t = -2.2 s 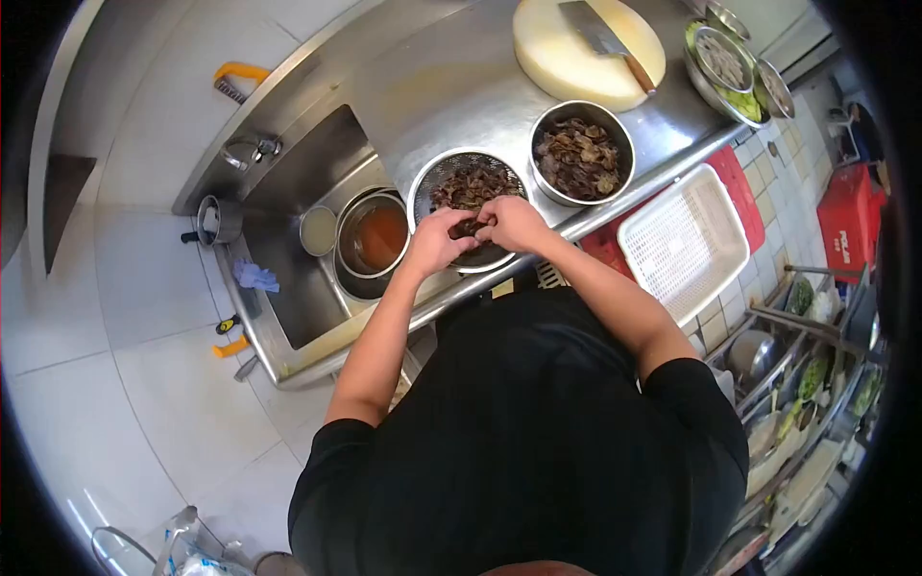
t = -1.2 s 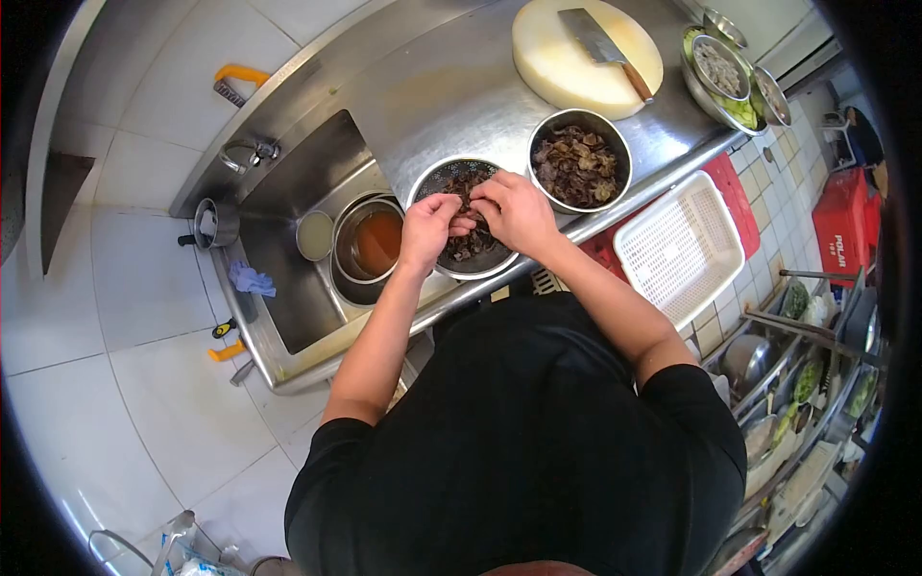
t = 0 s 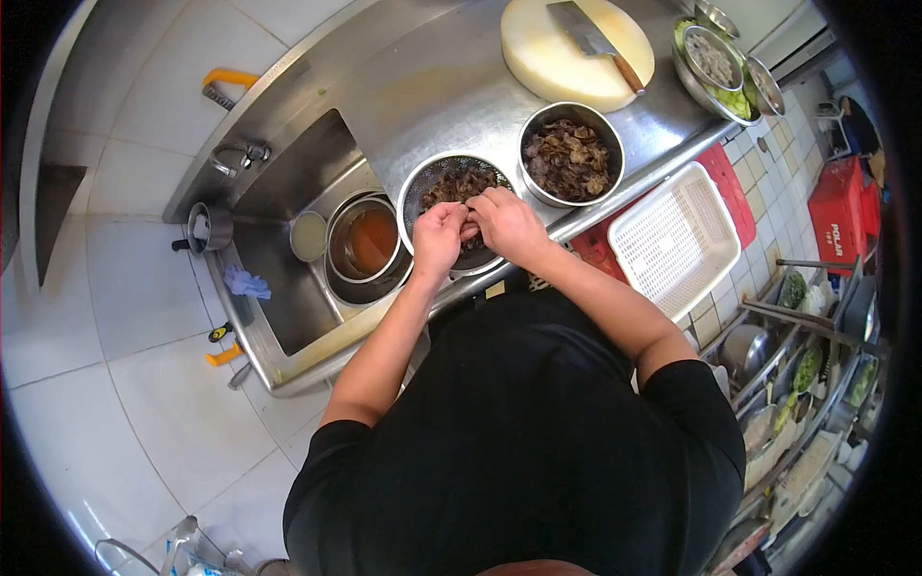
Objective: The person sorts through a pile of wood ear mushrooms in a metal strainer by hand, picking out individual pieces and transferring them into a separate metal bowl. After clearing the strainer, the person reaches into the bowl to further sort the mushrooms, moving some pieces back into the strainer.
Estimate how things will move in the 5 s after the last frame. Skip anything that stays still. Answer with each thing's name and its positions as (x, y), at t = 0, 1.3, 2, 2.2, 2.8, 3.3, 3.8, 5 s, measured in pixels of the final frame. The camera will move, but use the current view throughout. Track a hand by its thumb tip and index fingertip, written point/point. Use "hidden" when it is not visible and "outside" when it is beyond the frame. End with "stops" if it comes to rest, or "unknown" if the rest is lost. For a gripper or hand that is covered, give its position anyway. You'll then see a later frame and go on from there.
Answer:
wood ear mushroom piece: hidden hidden (465, 206) (469, 206) (469, 184) (465, 191) (464, 192) (529, 158)
left hand: (462, 206)/(470, 206) (490, 150)/(483, 135) (469, 218)/(465, 195) (467, 216)/(463, 196) (470, 197)/(473, 179) (462, 202)/(455, 180) (456, 207)/(456, 188) (493, 138)/(484, 124)
right hand: (478, 219)/(478, 209) (497, 253)/(491, 242) (476, 213)/(478, 198) (481, 212)/(476, 196) (481, 195)/(486, 184) (481, 198)/(483, 190) (478, 210)/(478, 193) (474, 249)/(480, 240)

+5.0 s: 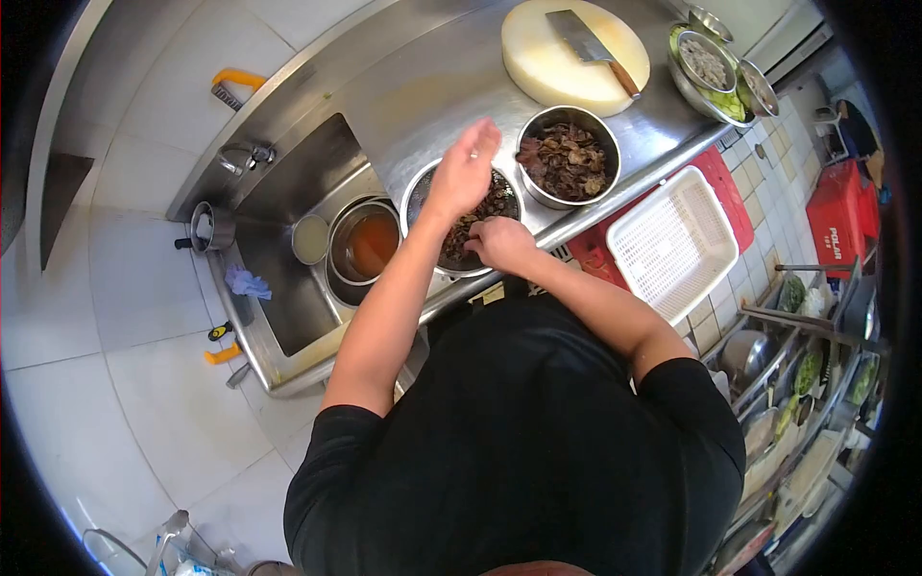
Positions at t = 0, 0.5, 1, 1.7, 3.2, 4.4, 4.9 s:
left hand: (493, 136)/(484, 124) (447, 221)/(441, 207) (455, 213)/(445, 207) (452, 207)/(444, 200) (466, 200)/(474, 201) (502, 156)/(500, 137) (467, 190)/(462, 184)
right hand: (475, 248)/(480, 239) (486, 228)/(491, 214) (462, 204)/(466, 196) (479, 207)/(483, 195) (482, 200)/(482, 195) (499, 250)/(499, 245) (495, 225)/(498, 213)

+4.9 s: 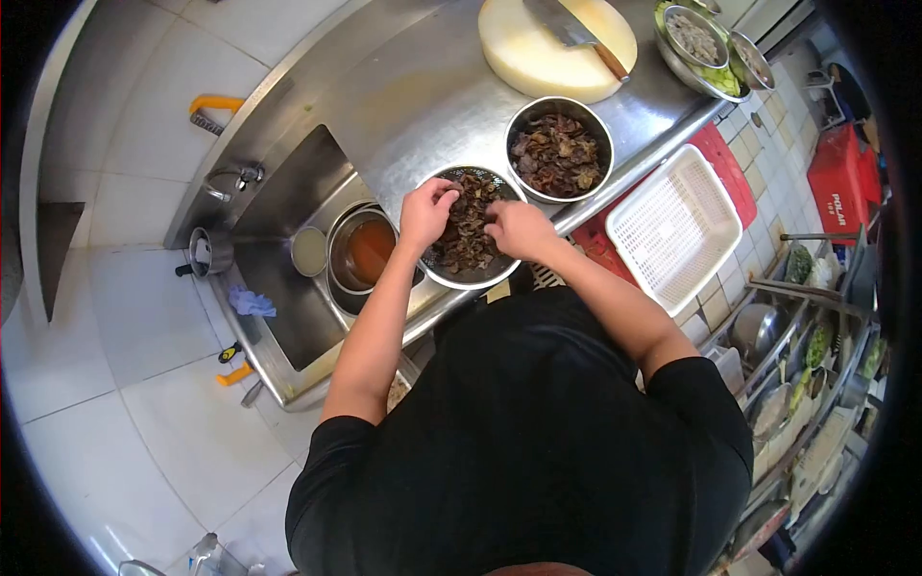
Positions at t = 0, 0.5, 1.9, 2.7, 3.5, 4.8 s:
left hand: (456, 195)/(450, 189) (450, 206)/(444, 201) (445, 212)/(434, 197) (452, 205)/(454, 200) (438, 189)/(437, 184) (442, 207)/(439, 199)
right hand: (488, 229)/(490, 216) (467, 198)/(463, 190) (464, 215)/(458, 193) (472, 210)/(474, 197) (502, 193)/(503, 195) (461, 214)/(458, 199)

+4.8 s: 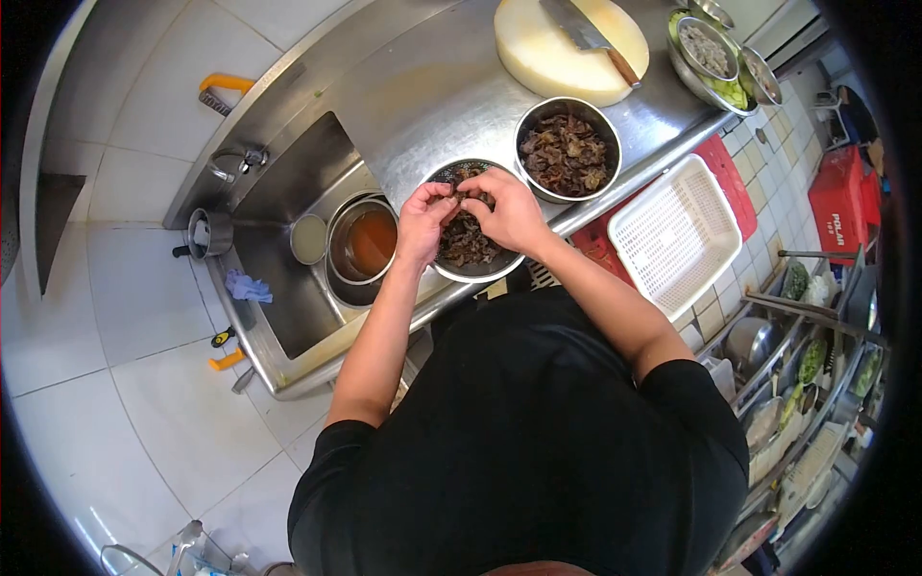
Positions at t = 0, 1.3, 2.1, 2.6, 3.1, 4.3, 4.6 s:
wood ear mushroom piece: (458, 196) (480, 200) (459, 205) (439, 175) hidden hidden hidden
left hand: (450, 198)/(447, 190) (484, 216)/(479, 198) (466, 211)/(467, 208) (441, 180)/(447, 180) (456, 224)/(451, 207) (475, 219)/(473, 199) (474, 203)/(475, 196)
right hand: (470, 206)/(468, 191) (486, 197)/(485, 200) (494, 207)/(498, 201) (491, 215)/(488, 205) (504, 232)/(503, 212) (491, 186)/(491, 190) (489, 182)/(495, 171)

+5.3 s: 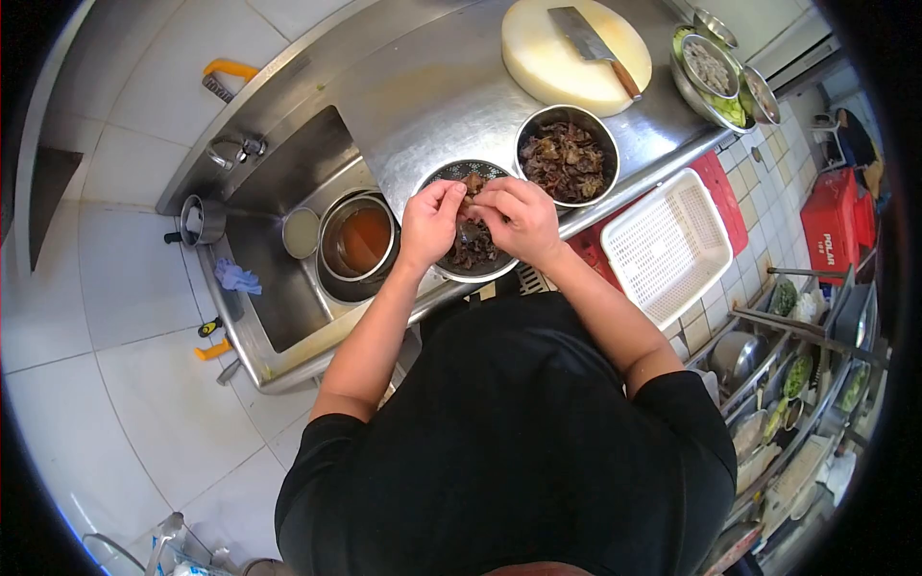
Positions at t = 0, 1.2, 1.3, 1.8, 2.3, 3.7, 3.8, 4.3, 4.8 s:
wood ear mushroom piece: (471, 190) (473, 197) (472, 199) (484, 215) (472, 187) hidden hidden hidden hidden
wood ear mushroom piece: hidden hidden hidden hidden hidden (458, 233) (461, 226) (466, 210) (463, 209)
left hand: (463, 186)/(471, 193) (476, 210)/(477, 190) (472, 212)/(472, 194) (477, 214)/(477, 210) (468, 190)/(468, 189) (453, 233)/(455, 218) (464, 242)/(464, 229) (456, 210)/(457, 207) (448, 209)/(452, 205)
right hand: (482, 205)/(485, 201) (478, 204)/(479, 202) (477, 209)/(477, 206) (491, 211)/(493, 212) (510, 191)/(505, 196) (464, 245)/(468, 237) (471, 224)/(473, 225) (484, 208)/(477, 203) (477, 216)/(483, 201)

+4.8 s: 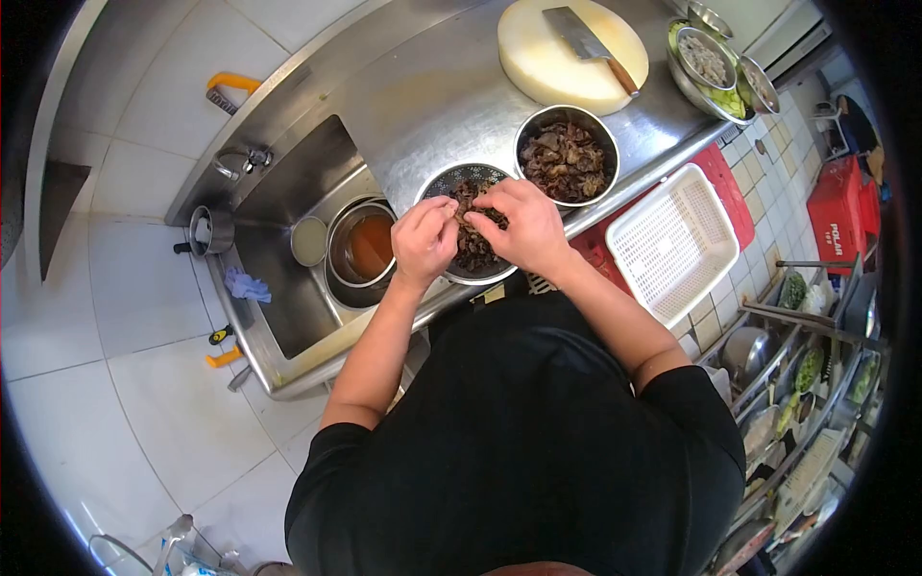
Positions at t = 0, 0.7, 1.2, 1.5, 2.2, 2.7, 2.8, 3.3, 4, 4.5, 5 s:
wood ear mushroom piece: (462, 212) (474, 224) (477, 208) (474, 211) (517, 157) hidden hidden hidden hidden hidden hidden
wood ear mushroom piece: hidden hidden hidden hidden hidden hidden hidden hidden (463, 218) (477, 199) (470, 205)
left hand: (448, 212)/(452, 208) (466, 214)/(475, 222) (471, 208)/(473, 214) (460, 204)/(472, 205) (486, 151)/(493, 149) (449, 230)/(452, 212) (445, 219)/(448, 208) (474, 246)/(464, 230) (460, 224)/(457, 224) (469, 209)/(470, 199) (458, 210)/(453, 202)
right hand: (476, 218)/(481, 203) (483, 229)/(484, 217) (481, 215)/(490, 211) (481, 204)/(481, 205) (477, 260)/(476, 242) (501, 237)/(502, 224) (492, 238)/(496, 215) (491, 218)/(494, 205) (481, 216)/(481, 212) (483, 207)/(488, 202) (484, 208)/(488, 200)

